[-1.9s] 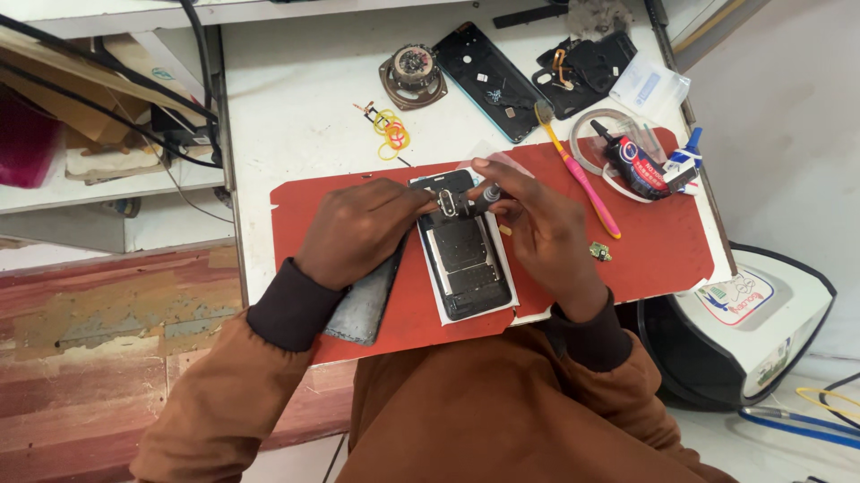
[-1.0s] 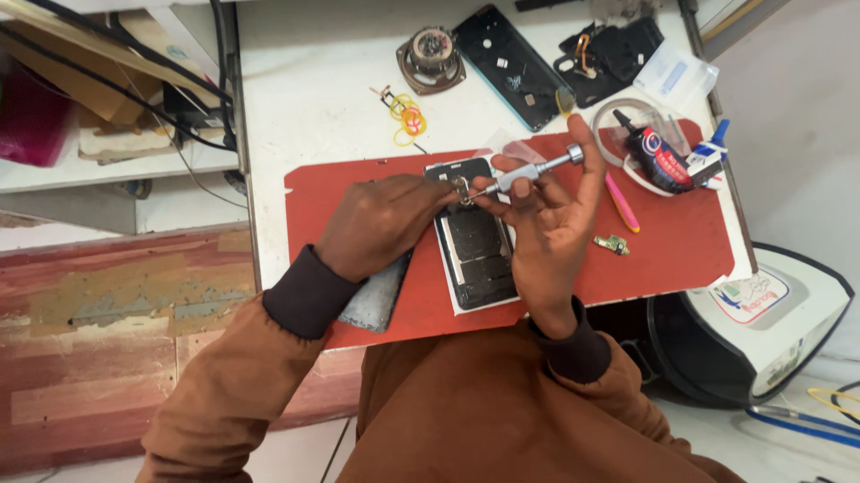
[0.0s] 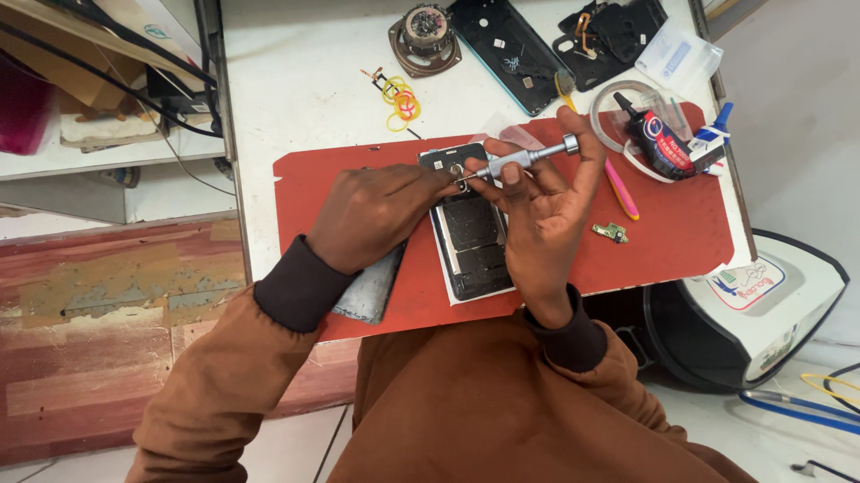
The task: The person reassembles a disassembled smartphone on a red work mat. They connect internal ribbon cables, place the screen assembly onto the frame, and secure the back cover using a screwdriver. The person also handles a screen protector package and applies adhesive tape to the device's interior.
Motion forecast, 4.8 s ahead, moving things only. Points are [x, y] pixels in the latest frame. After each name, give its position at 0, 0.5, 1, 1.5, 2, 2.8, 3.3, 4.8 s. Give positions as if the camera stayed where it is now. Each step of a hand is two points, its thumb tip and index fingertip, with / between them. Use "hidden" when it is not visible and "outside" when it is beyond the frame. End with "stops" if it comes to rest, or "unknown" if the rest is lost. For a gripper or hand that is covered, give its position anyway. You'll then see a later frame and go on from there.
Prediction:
silver precision screwdriver: [520, 160] [526, 156] [505, 163] [494, 170] [469, 181] [469, 174] [471, 174] [500, 156]
left hand: [447, 197]/[446, 178] [431, 188]/[438, 170] [426, 182]/[436, 168] [423, 182]/[432, 164] [423, 169]/[420, 158] [423, 173]/[423, 167] [431, 180]/[423, 172] [439, 195]/[436, 181]
right hand: [511, 168]/[566, 114] [518, 164]/[582, 109] [497, 174]/[536, 114] [496, 175]/[517, 118] [497, 183]/[456, 148] [499, 183]/[462, 140] [496, 186]/[455, 141] [487, 168]/[549, 107]

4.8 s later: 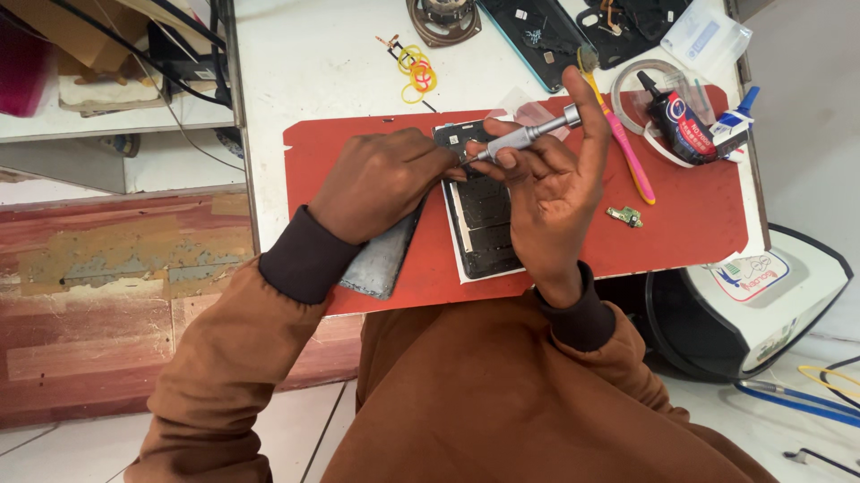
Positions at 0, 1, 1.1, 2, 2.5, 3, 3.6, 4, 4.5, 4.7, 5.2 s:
silver precision screwdriver: [520, 138] [519, 138] [518, 139] [483, 151] [507, 128] [502, 129] [502, 132] [501, 134] [498, 136] [476, 146] [465, 151]
left hand: [452, 176]/[450, 161] [448, 175]/[450, 158] [451, 175]/[446, 161] [420, 155]/[431, 143] [423, 158]/[431, 145] [423, 157]/[431, 144] [425, 151]/[431, 140] [427, 152]/[432, 137] [428, 155]/[431, 138] [424, 156]/[429, 141] [428, 158]/[422, 146]
right hand: [505, 150]/[575, 87] [503, 151]/[571, 88] [503, 151]/[571, 88] [491, 158]/[499, 105] [482, 127]/[533, 67] [487, 133]/[530, 71] [490, 134]/[535, 71] [491, 133]/[534, 76] [488, 136]/[527, 79] [479, 152]/[479, 108] [492, 165]/[446, 127]

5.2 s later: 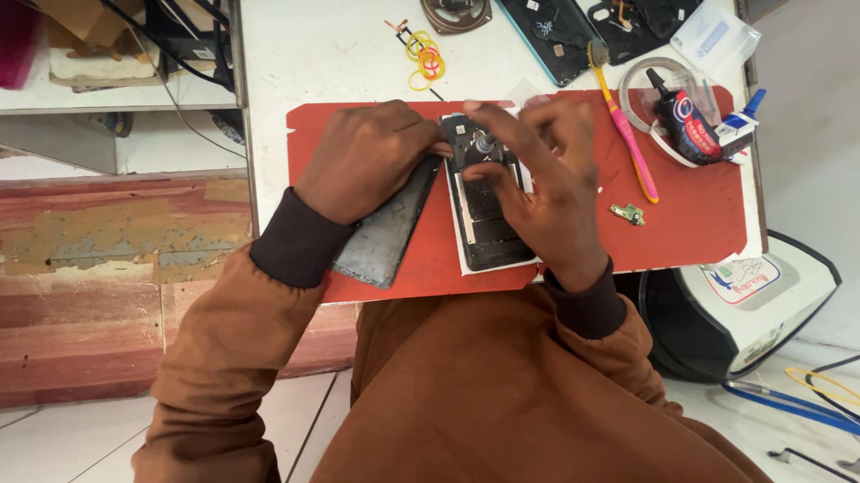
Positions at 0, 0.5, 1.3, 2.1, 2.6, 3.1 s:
silver precision screwdriver: [482, 145] [485, 150] [484, 153] [533, 112] [513, 117] [517, 115]
right hand: [508, 160]/[466, 120] [507, 154]/[482, 111] [503, 162]/[478, 117] [527, 130]/[590, 64] [507, 129]/[567, 65] [514, 127]/[573, 56]

